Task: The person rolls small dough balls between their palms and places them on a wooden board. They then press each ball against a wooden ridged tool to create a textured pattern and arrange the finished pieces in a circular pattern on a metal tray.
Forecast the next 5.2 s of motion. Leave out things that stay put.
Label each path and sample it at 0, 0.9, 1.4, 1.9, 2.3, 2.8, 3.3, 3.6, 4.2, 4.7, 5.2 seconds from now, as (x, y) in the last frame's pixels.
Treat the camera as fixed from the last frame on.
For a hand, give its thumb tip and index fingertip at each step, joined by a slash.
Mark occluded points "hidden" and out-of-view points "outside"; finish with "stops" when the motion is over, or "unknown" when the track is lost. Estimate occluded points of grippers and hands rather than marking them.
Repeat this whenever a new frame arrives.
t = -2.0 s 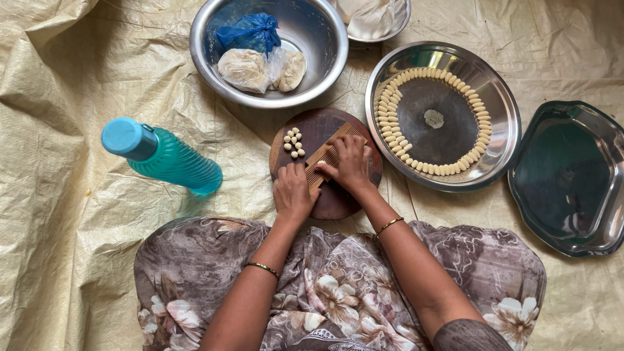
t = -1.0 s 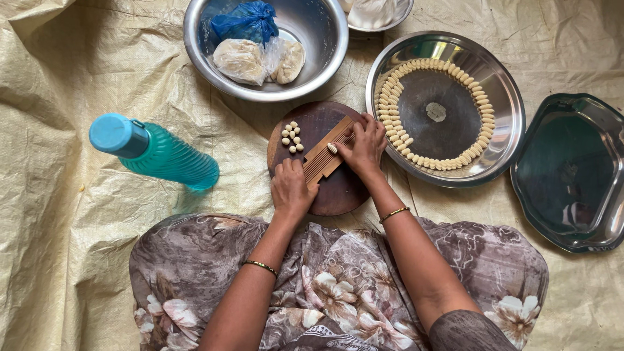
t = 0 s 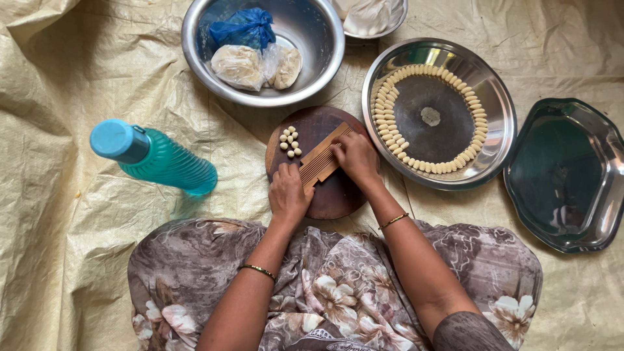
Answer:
small dough piece: (336, 146) (338, 141) (384, 119) (412, 149) (411, 148) (412, 148) (409, 148) stops
small dough ball: (291, 153) (291, 153) (291, 153) (291, 153) (291, 153) (291, 153) (291, 153) (291, 153) (288, 157) (289, 157) (302, 167)
ridged wooden comb: (323, 157) (324, 154) (332, 153) (334, 152) (337, 152) (336, 152) (335, 153) (334, 153) (324, 161) stops
right hand: (332, 146)/(336, 143) (343, 144)/(342, 135) (387, 126)/(388, 118) (415, 154)/(416, 148) (413, 149)/(414, 142) (412, 145)/(410, 141) (410, 147)/(409, 146) (415, 136)/(415, 134) (365, 124)/(364, 118) (334, 142)/(330, 133) (304, 171)/(306, 163)

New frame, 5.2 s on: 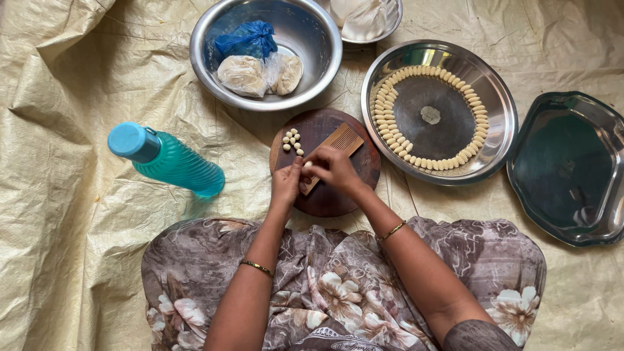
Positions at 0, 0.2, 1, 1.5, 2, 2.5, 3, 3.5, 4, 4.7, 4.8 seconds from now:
small dough ball: (308, 165) (310, 165) (319, 167) (321, 162) (327, 156) (332, 151) (336, 147) (337, 145) (421, 136) (419, 153) (417, 154)
ridged wooden comb: (331, 156) (327, 157) (327, 156) (326, 152) (325, 154) (326, 152) (327, 150) (326, 151) (340, 151) stops
left hand: (304, 162)/(307, 174) (313, 174)/(302, 175) (317, 191)/(299, 166) (315, 189)/(300, 173) (315, 188)/(300, 172) (315, 188)/(301, 171) (316, 186)/(301, 170) (317, 186)/(301, 168) (320, 187)/(305, 170) stops
right hand: (310, 168)/(311, 160) (324, 155)/(331, 153) (313, 174)/(327, 141) (318, 164)/(337, 139) (327, 155)/(347, 137) (332, 150)/(351, 134) (340, 145)/(350, 142) (334, 147)/(339, 143) (420, 134)/(423, 134) (418, 150)/(422, 152) (420, 150)/(421, 152)

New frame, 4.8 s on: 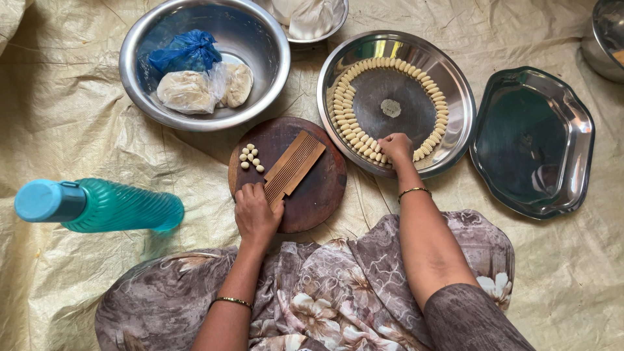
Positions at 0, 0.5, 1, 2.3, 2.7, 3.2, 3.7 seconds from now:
small dough ball: (378, 148) (378, 148) (377, 148) (361, 156) stops
small dough ball: (260, 168) (260, 168) (260, 168) (252, 167) (279, 160) (281, 180) (282, 174)
ridged wooden comb: (292, 166) (292, 166) (291, 166) (268, 176) (266, 179) (273, 174) (273, 173)
left hand: (281, 204)/(260, 189) (281, 204)/(259, 188) (281, 205)/(260, 189) (265, 217)/(244, 198) stops
right hand: (380, 143)/(382, 145) (384, 145)/(380, 142) (387, 146)/(377, 139) (243, 177)/(254, 169) (263, 172)/(271, 165) (263, 189)/(276, 175) (268, 180)/(289, 168)

